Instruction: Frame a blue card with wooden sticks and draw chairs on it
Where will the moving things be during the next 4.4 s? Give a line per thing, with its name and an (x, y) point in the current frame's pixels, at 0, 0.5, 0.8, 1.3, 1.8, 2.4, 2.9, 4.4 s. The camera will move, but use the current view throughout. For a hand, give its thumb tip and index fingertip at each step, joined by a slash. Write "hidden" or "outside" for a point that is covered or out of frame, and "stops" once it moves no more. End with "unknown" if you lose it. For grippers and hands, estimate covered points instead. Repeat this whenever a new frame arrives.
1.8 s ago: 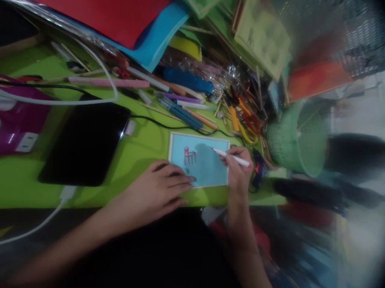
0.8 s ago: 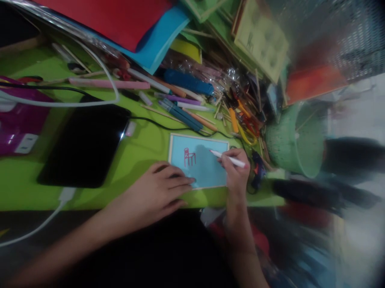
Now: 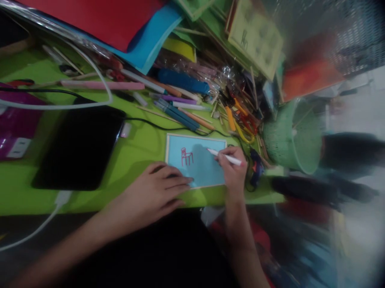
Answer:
right hand: (219, 153)/(221, 154) (219, 154)/(220, 155) (219, 154)/(220, 155) (220, 155)/(221, 157) (219, 157)/(221, 160) (219, 160)/(222, 164) (219, 161)/(221, 165) (219, 157)/(221, 160)

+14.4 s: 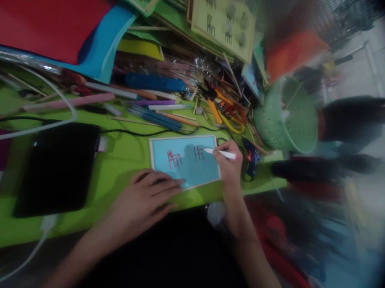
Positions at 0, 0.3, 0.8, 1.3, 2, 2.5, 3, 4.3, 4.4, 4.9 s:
right hand: (215, 151)/(218, 152) (216, 150)/(219, 152) (217, 151)/(219, 152) (217, 151)/(219, 152) (217, 154)/(219, 155) (217, 155)/(219, 157) (217, 156)/(219, 157) (209, 150)/(212, 150) stops

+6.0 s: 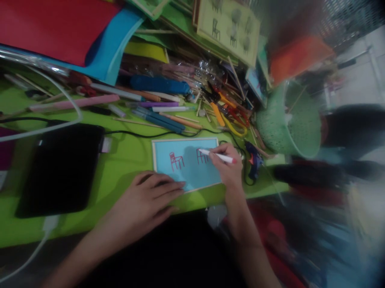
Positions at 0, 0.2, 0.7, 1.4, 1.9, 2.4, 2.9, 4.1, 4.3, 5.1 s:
white marker with red tip and end: (218, 156) (218, 156) (222, 157) (220, 157) (220, 159) (225, 156) stops
right hand: (210, 153)/(213, 154) (209, 154)/(212, 154) (215, 154)/(218, 155) (213, 155)/(216, 157) (212, 157)/(214, 158) (217, 153)/(219, 155) (222, 152)/(224, 154) (218, 154)/(221, 157) (218, 154)/(221, 157) (220, 151)/(222, 154)

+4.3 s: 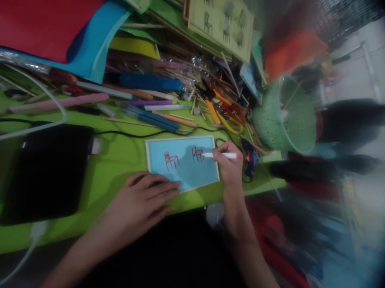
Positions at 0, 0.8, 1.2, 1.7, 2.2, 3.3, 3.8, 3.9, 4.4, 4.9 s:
white marker with red tip and end: (221, 155) (222, 153) (217, 153) (213, 153) (212, 154) (213, 152) (215, 152) (216, 152) (215, 155) (214, 156)
right hand: (214, 152)/(217, 155) (216, 150)/(218, 152) (209, 151)/(213, 151) (205, 152)/(209, 153) (204, 152)/(208, 153) (207, 150)/(211, 151) (208, 150)/(211, 151) (210, 150)/(212, 151) (207, 153)/(211, 155) (206, 153)/(210, 155)

